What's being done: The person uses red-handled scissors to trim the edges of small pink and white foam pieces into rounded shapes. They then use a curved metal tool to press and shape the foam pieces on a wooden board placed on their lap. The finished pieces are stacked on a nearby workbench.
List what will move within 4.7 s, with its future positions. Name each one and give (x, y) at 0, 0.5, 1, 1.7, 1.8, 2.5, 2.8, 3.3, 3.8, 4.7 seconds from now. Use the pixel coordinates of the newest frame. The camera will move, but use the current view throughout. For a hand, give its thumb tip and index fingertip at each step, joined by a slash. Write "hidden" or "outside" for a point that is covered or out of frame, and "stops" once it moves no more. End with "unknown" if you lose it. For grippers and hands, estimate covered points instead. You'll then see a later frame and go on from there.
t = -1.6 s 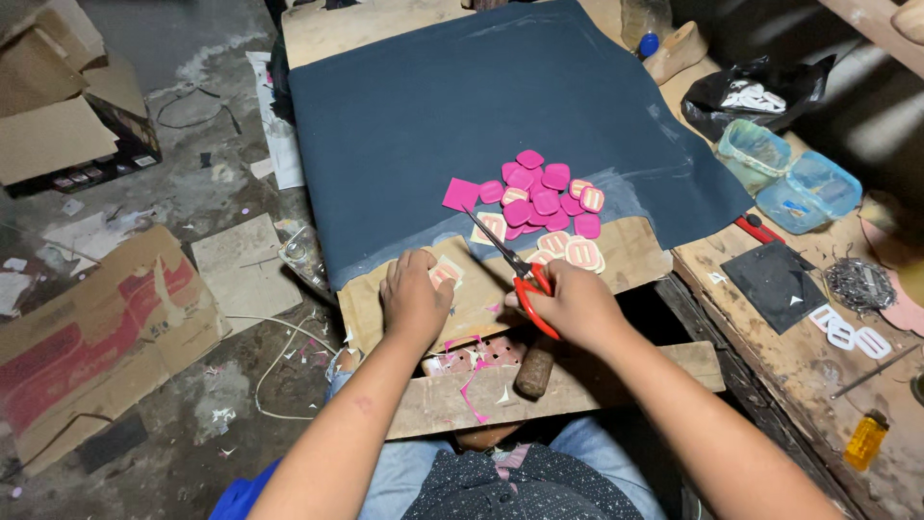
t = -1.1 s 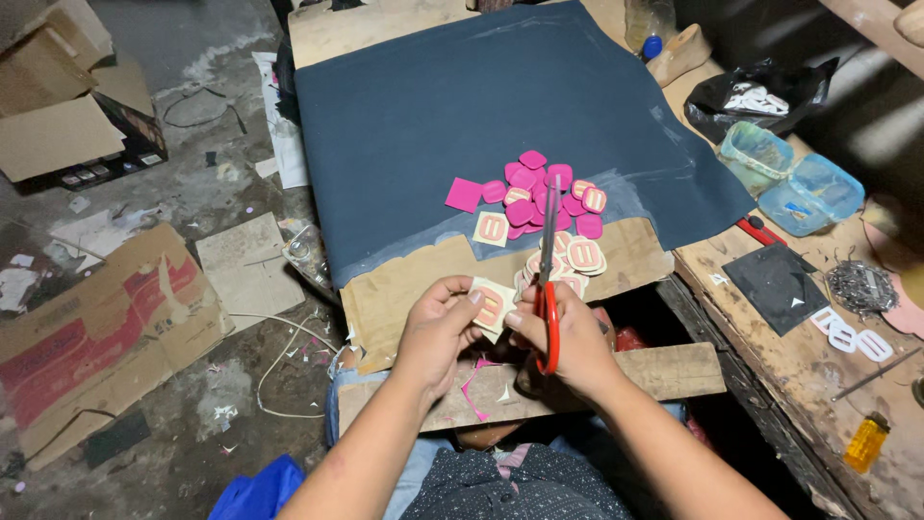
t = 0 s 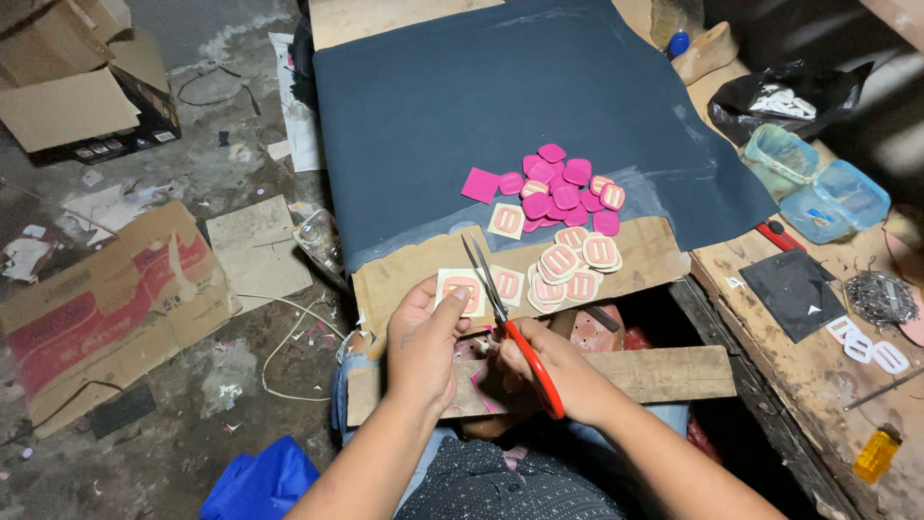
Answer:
red-handled scissors: (507, 324) (512, 320) (533, 338) (530, 343) (528, 338) (538, 350) (552, 363) (538, 356) (535, 353) (548, 377)
cream and pink foam buckle piece: (461, 292) (470, 292) (471, 299) (480, 305) (483, 306) (480, 317) (478, 326) (472, 300) (479, 316) (472, 327)
left hand: (464, 293)/(464, 279) (473, 293)/(475, 277) (474, 297)/(463, 270) (485, 299)/(498, 287) (490, 299)/(505, 287) (487, 317)/(503, 313) (486, 332)/(502, 327) (472, 299)/(485, 291) (485, 311)/(499, 308) (480, 334)/(492, 321)
right hand: (502, 347)/(502, 352) (506, 347)/(500, 333) (531, 368)/(530, 369) (528, 375)/(529, 371) (523, 366)/(525, 365) (540, 382)/(538, 378) (558, 394)/(553, 386) (537, 390)/(541, 388) (535, 386)/(536, 382) (552, 411)/(559, 411)

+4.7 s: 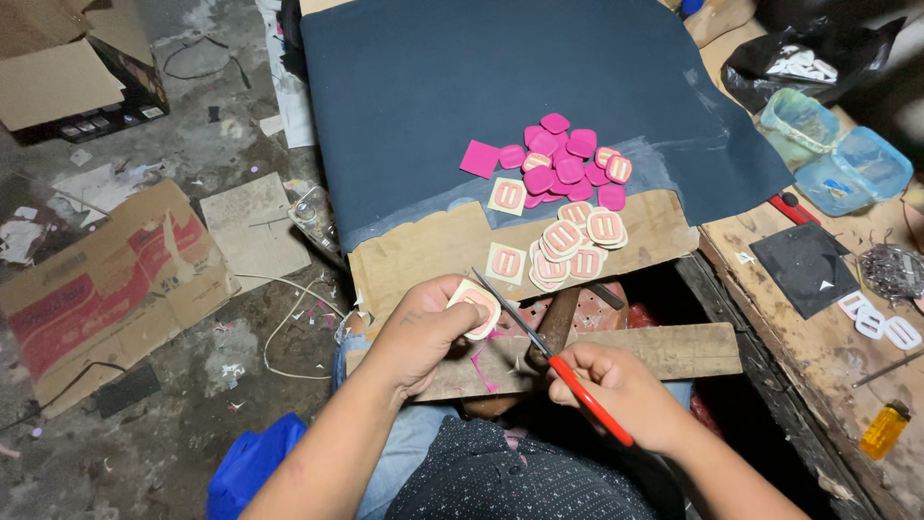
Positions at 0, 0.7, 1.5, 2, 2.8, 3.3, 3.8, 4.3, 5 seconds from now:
red-handled scissors: (552, 357) (540, 354) (561, 369) (571, 332) (595, 253) (557, 322) (542, 326) (555, 343) (554, 364)
cream and pink foam buckle piece: (474, 309) (486, 323) (484, 334) (527, 351) (548, 232) stops
cream and pink foam buckle piece: (505, 263) (505, 263) (505, 263) (505, 263) (500, 270) (486, 278) (500, 288) (491, 293) (490, 312)
left hand: (482, 315)/(495, 301) (495, 325)/(506, 315) (490, 336)/(508, 333) (532, 357)/(539, 343) (499, 287)/(497, 237) (490, 272)/(492, 260) (502, 286)/(504, 266) (495, 296)/(482, 261) (500, 315)/(505, 302)
right hand: (556, 391)/(562, 391) (536, 388)/(536, 379) (569, 403)/(571, 398) (556, 382)/(554, 354) (586, 279)/(586, 286) (563, 342)/(538, 348) (538, 352)/(532, 360) (557, 370)/(547, 371) (550, 400)/(549, 387)

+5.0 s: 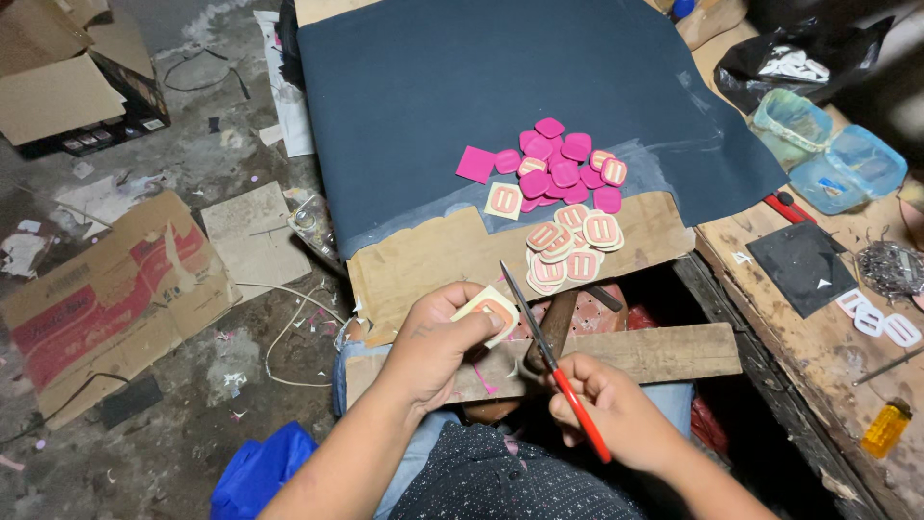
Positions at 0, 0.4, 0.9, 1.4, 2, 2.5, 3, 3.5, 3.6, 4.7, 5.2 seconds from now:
cream and pink foam buckle piece: (487, 316) (487, 328) (493, 333) (491, 331) (493, 324) (485, 322) (489, 329) (487, 334) (483, 336) (488, 333) (492, 331)
left hand: (498, 319)/(502, 305) (500, 328)/(505, 313) (503, 334)/(513, 322) (501, 332)/(514, 323) (500, 329)/(512, 323) (491, 331)/(506, 321) (498, 334)/(509, 321) (493, 339)/(512, 327) (487, 345)/(508, 336) (496, 334)/(521, 328) (499, 335)/(514, 323)
right hand: (550, 404)/(548, 390) (546, 396)/(541, 386) (545, 397)/(538, 387) (552, 399)/(539, 389) (550, 400)/(538, 384) (557, 409)/(554, 400) (547, 402)/(539, 388) (550, 408)/(544, 401) (553, 417)/(551, 409) (550, 414)/(550, 406) (546, 406)/(542, 393)

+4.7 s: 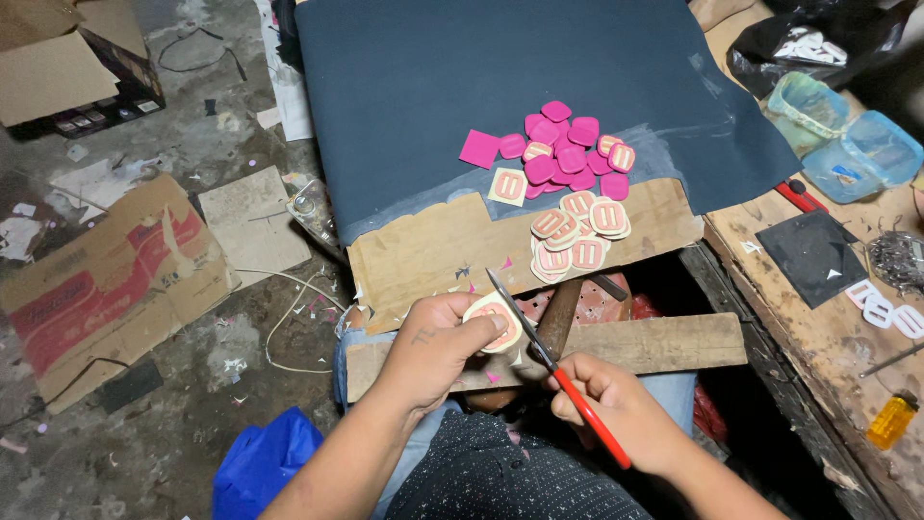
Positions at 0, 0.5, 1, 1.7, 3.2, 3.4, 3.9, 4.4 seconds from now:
red-handled scissors: (554, 368) (553, 363) (561, 372) (571, 369) (596, 282) (625, 211) (622, 265) (592, 294)
cream and pink foam buckle piece: (492, 322) (496, 320) (490, 329) (487, 327) (549, 320) (579, 243) (587, 225) (587, 225)
left hand: (500, 323)/(525, 317) (503, 324)/(518, 313) (494, 337)/(516, 325) (490, 337)/(500, 323) (541, 320)/(543, 295) (522, 269)/(519, 253) (503, 206)/(510, 169) (500, 207)/(515, 162)
right hand: (553, 403)/(553, 395) (549, 396)/(546, 383) (558, 404)/(558, 398) (571, 402)/(566, 398) (565, 332)/(571, 306) (585, 252)/(599, 244) (598, 301)/(608, 296) (573, 335)/(578, 315)

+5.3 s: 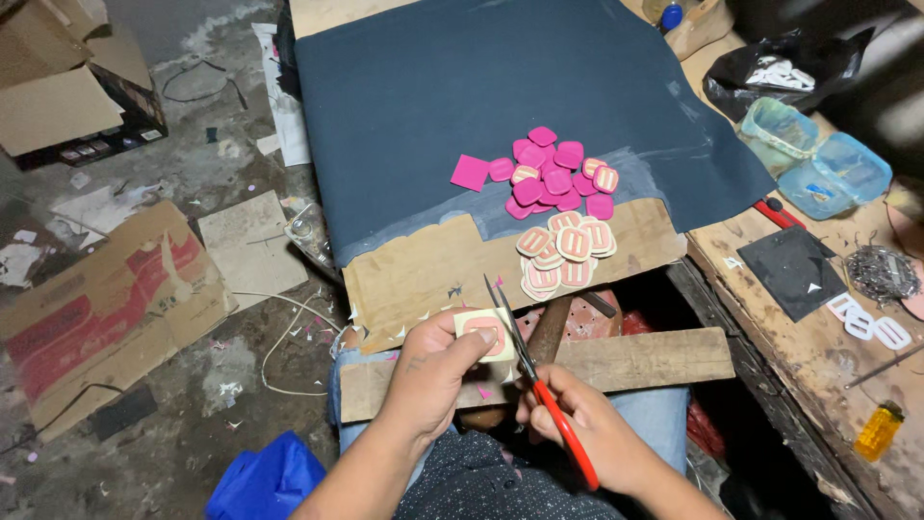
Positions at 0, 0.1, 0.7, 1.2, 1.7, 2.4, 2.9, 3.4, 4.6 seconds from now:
red-handled scissors: (536, 381) (533, 379) (548, 388) (559, 402) (559, 401) (546, 401) stops
cream and pink foam buckle piece: (484, 335) (485, 339) (495, 355) (485, 359) (472, 340) (484, 368) (487, 370) (479, 340) (479, 331)
left hand: (489, 333)/(502, 325) (492, 338)/(505, 329) (501, 350)/(514, 347) (489, 364)/(506, 363) (484, 342)/(483, 332) (494, 368)/(504, 353) (499, 371)/(503, 360) (485, 339)/(502, 328) (486, 331)/(499, 322)
right hand: (532, 415)/(522, 391) (530, 416)/(523, 394) (543, 423)/(539, 409) (563, 441)/(558, 427) (557, 440)/(558, 428) (547, 434)/(544, 424) (544, 437)/(546, 423) (542, 430)/(537, 412) (542, 430)/(541, 412)

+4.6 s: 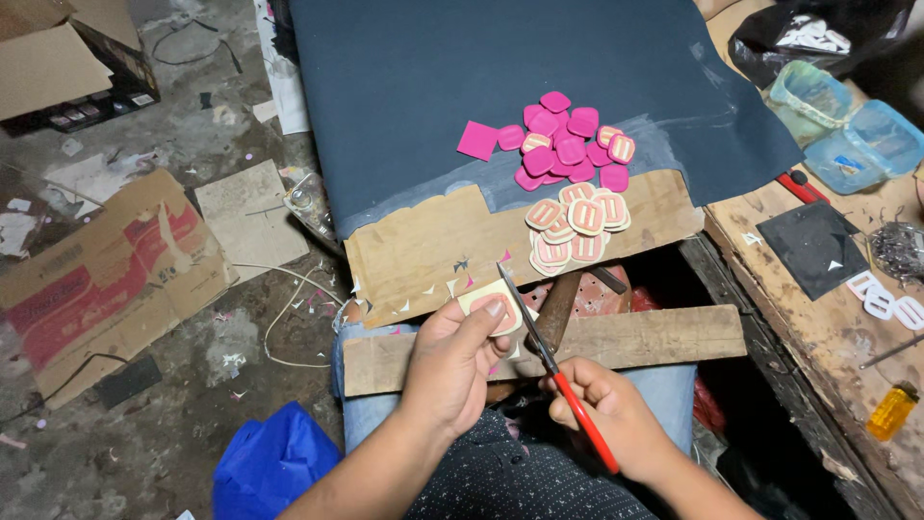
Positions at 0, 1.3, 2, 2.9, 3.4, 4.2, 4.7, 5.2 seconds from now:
red-handled scissors: (556, 373) (571, 383) (559, 374) (578, 387) (583, 386) (563, 386) (563, 385) (571, 388)
cream and pink foam buckle piece: (491, 308) (492, 332) (494, 331) (489, 347) (481, 349) (496, 348) (498, 349) (490, 353)
left hand: (495, 307)/(508, 299) (500, 337)/(515, 331) (503, 328)/(520, 315) (497, 354)/(510, 353) (488, 355)/(500, 349) (506, 349)/(514, 341) (506, 351)/(517, 345) (496, 357)/(510, 349)
right hand: (548, 406)/(547, 388) (573, 422)/(572, 409) (555, 408)/(555, 394) (586, 422)/(583, 415) (584, 422)/(586, 415) (559, 423)/(555, 405) (560, 420)/(556, 403) (576, 428)/(572, 415)

